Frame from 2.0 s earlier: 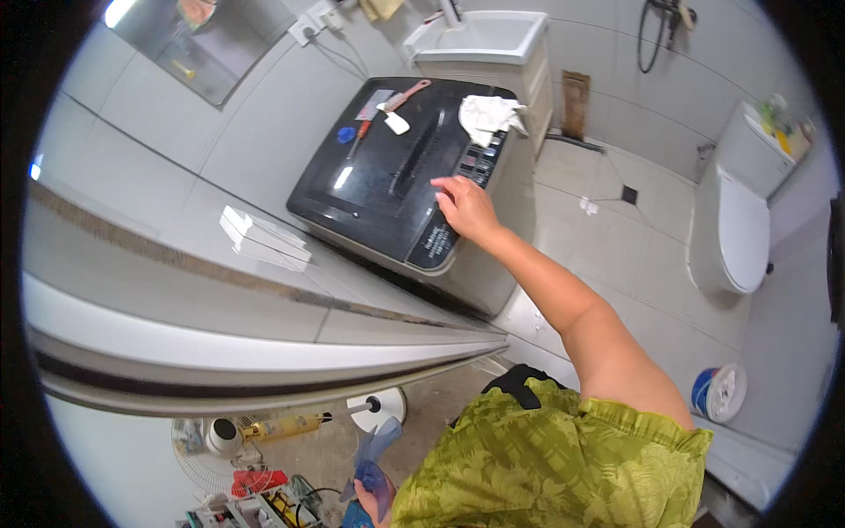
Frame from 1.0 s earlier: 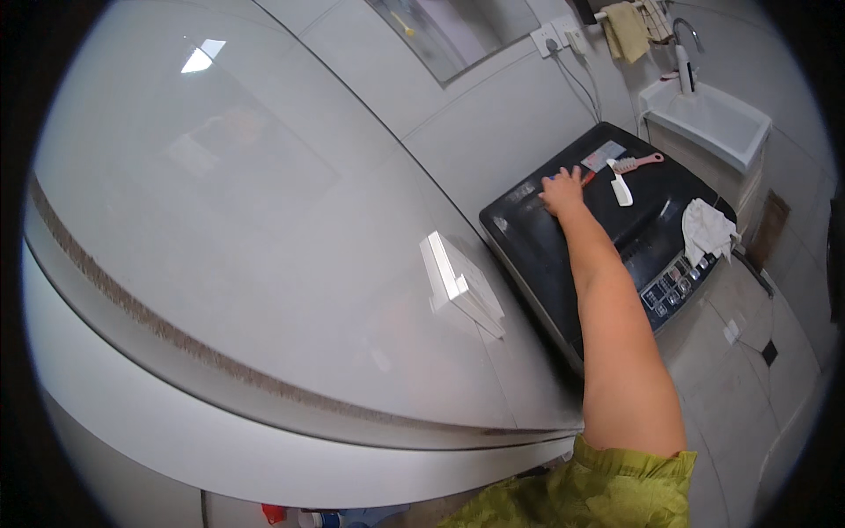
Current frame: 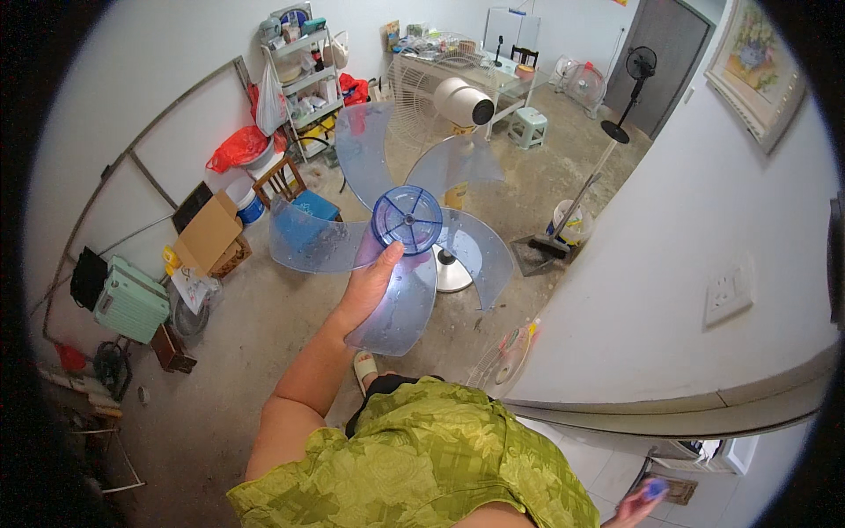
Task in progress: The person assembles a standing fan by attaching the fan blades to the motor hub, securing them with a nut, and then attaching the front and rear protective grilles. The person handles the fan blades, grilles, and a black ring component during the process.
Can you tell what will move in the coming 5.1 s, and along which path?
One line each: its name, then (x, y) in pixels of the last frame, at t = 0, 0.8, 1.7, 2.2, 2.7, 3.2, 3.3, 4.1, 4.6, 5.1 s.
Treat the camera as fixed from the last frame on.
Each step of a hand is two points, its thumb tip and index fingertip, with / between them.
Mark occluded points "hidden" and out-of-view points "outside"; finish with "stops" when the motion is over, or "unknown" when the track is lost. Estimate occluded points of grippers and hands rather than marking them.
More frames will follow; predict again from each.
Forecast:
translucent blue fan blade: (407, 220) (294, 167) (289, 124) (327, 124) (377, 101) (414, 76) (420, 70) (440, 95) (427, 91) (417, 83)
small blue fan nut: (654, 490) (387, 285) (385, 206) (384, 223) (376, 270) (351, 207) hidden hidden hidden hidden
left hand: (401, 245)/(401, 218) (284, 182)/(281, 167) (273, 132)/(278, 127) (313, 129)/(319, 124) (364, 101)/(373, 96) (409, 70)/(415, 73) (416, 65)/(421, 67) (447, 87)/(446, 91) (444, 89)/(436, 90) (440, 80)/(429, 76)
right hand: (664, 488)/(658, 479) (404, 281)/(401, 281) (395, 209)/(391, 213) (396, 227)/(393, 232) (389, 274)/(385, 275) (362, 212)/(357, 210) (372, 188)/(369, 187) (430, 96)/(440, 102) (420, 95)/(431, 97) (408, 90)/(417, 95)

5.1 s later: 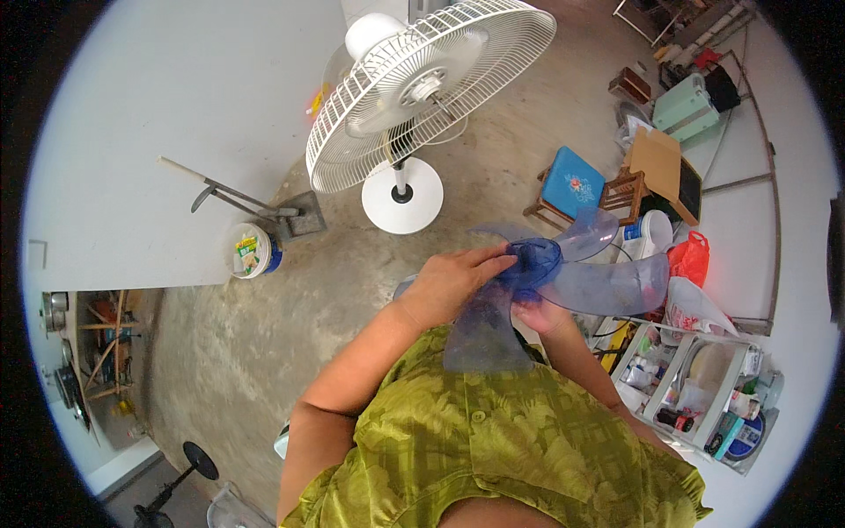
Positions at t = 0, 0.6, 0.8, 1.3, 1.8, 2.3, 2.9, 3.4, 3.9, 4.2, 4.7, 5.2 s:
translucent blue fan blade: (528, 264) (535, 239) (556, 229) (601, 238) (565, 227) (521, 220) (512, 225) (506, 202) (516, 180) (508, 183) (618, 181) (688, 280)
small blue fan nut: hidden hidden hidden hidden hidden (530, 250) (519, 261) hidden hidden hidden (643, 224) (682, 330)
left hand: (479, 285)/(509, 259) (470, 285)/(505, 252) (481, 270)/(524, 239) (530, 259)/(572, 239) (502, 259)/(536, 231) (479, 246)/(487, 223) (472, 263)/(483, 234) (472, 252)/(488, 220) (482, 230)/(497, 207) (472, 230)/(481, 206) (554, 193)/(580, 182) (634, 246)/(657, 256)
right hand: (537, 262)/(515, 254) (559, 226)/(521, 202) (577, 216)/(544, 191) (616, 236)/(598, 206) (580, 223)/(556, 201) (524, 230)/(514, 220) (518, 241)/(511, 233) (503, 213)/(499, 197) (527, 181)/(505, 173) (518, 191)/(504, 168) (676, 209)/(633, 172) (701, 316)/(708, 283)

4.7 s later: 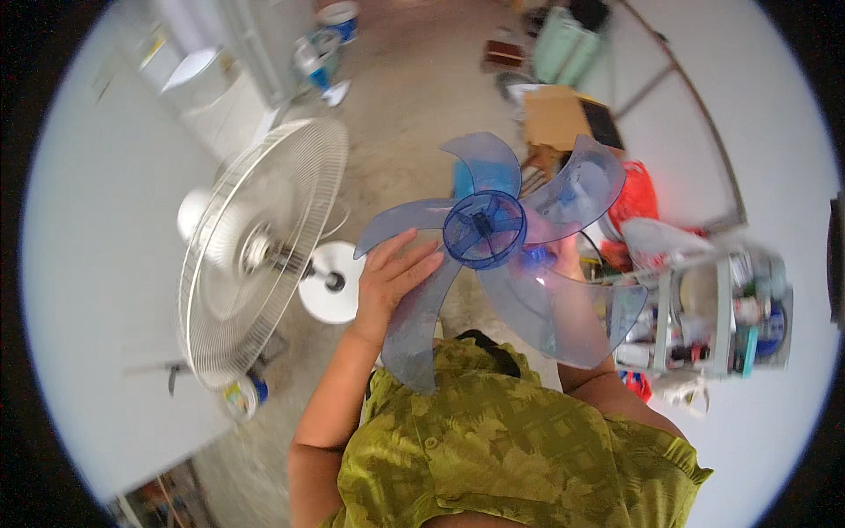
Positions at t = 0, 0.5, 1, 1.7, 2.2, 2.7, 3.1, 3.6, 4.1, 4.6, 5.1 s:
translucent blue fan blade: (485, 230) (608, 300) (599, 295) (390, 274) (334, 285) (333, 269) (326, 266) (327, 272) (321, 265) stops
small blue fan nut: (535, 257) (621, 350) (613, 345) hidden hidden hidden hidden hidden (365, 252) stops
left hand: (423, 279)/(441, 258) (524, 301)/(554, 303) (511, 299)/(551, 292) (363, 330)/(365, 302) (335, 345)/(322, 318) (325, 329)/(311, 307) (325, 326)/(312, 302) (332, 332)/(320, 307) (308, 320)/(309, 303) (306, 315)/(303, 299) (309, 313)/(302, 298)
right hand: (565, 225)/(504, 200) (637, 333)/(641, 277) (629, 327)/(624, 277) (416, 252)/(397, 256) (346, 255)/(333, 265) (349, 232)/(341, 240) (334, 253)/(325, 241) (333, 233)/(320, 242) (336, 222)/(338, 235) stops

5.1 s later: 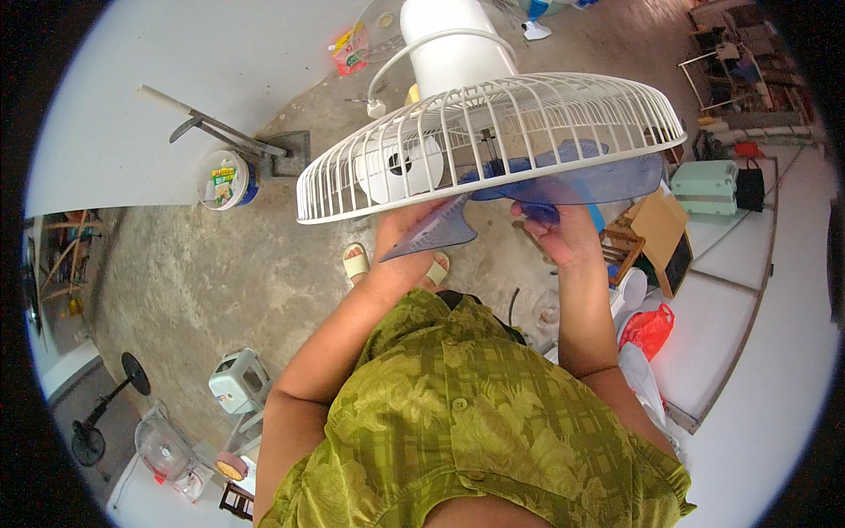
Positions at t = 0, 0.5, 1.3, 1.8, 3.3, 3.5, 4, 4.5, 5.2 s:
translucent blue fan blade: (499, 178) (503, 181) (497, 181) (501, 179) (504, 172) (506, 172) (505, 170) (508, 173) (511, 160)
small blue fan nut: (540, 211) (510, 227) (493, 218) hidden (498, 213) (504, 214) (503, 210) hidden hidden
left hand: (449, 212)/(452, 191) (451, 222)/(452, 192) (380, 212)/(386, 108) (353, 192)/(386, 123) (352, 213)/(395, 127) (359, 215)/(394, 130) (352, 241)/(337, 152) (349, 227)/(351, 152) (332, 232)/(362, 160)
right hand: (545, 173)/(531, 172) (516, 201)/(505, 186) (511, 192)/(496, 179) (495, 194)/(494, 182) (503, 187)/(503, 170) (522, 179)/(508, 168) (527, 171)/(504, 166) (502, 184)/(517, 162) (487, 180)/(522, 146)

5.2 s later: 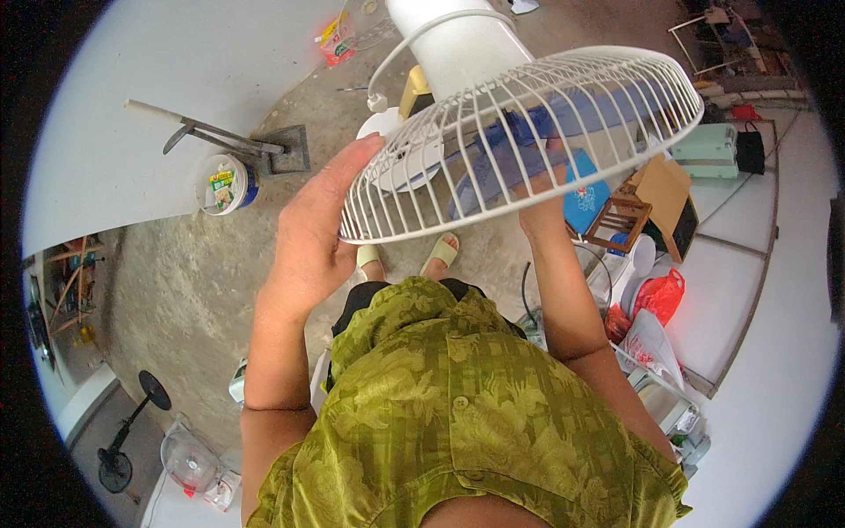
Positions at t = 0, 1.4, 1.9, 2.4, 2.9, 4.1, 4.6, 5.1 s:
translucent blue fan blade: (520, 135) (509, 141) (514, 140) (516, 134) (520, 135) (517, 135) (506, 135) (503, 126)
left hand: (349, 222)/(375, 146) (372, 231)/(357, 167) (385, 236)/(372, 165) (392, 233)/(380, 159) (399, 237)/(375, 166) (409, 236)/(384, 166) (344, 207)/(340, 157) (342, 206)/(349, 155)
right hand: (498, 157)/(529, 120) (478, 198)/(505, 165) (479, 200)/(511, 164) (480, 189)/(518, 153) (481, 181)/(522, 146) (486, 183)/(533, 144) (488, 165)/(539, 117) (520, 139)/(517, 129)

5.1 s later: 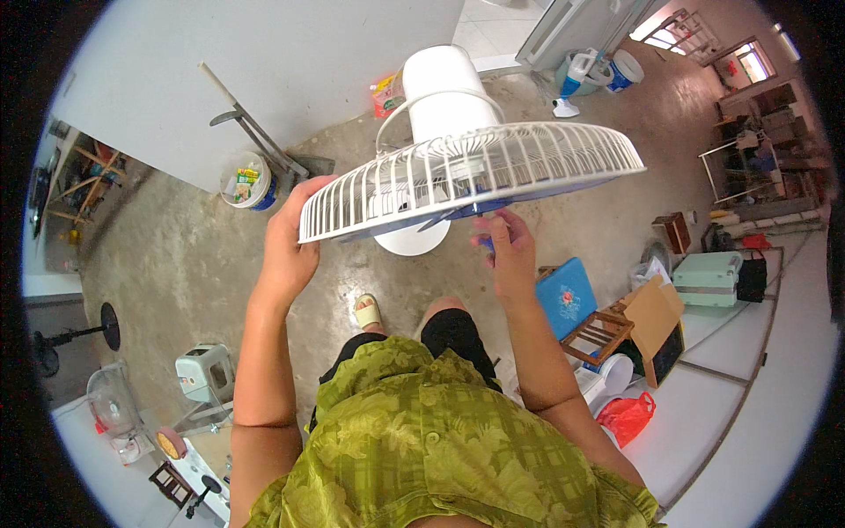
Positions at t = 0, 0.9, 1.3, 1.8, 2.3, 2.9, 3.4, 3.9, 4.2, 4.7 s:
small blue fan nut: (487, 243) hidden hidden hidden hidden (477, 244) (528, 293) (551, 298) (594, 342) (499, 272)
left hand: (315, 222)/(333, 181) (281, 243)/(285, 224) (297, 229)/(292, 214) (305, 224)/(297, 212) (310, 216)/(305, 205) (309, 222)/(306, 203) (287, 253)/(287, 189) (321, 235)/(291, 162) (330, 232)/(305, 149) (331, 234)/(334, 156)
right hand: (492, 218)/(496, 211) (463, 232)/(453, 217) (457, 235)/(456, 211) (472, 232)/(475, 205) (464, 235)/(460, 208) (477, 228)/(470, 229) (553, 280)/(525, 269) (578, 298)/(555, 280) (617, 352)/(606, 322) (515, 280)/(511, 261)

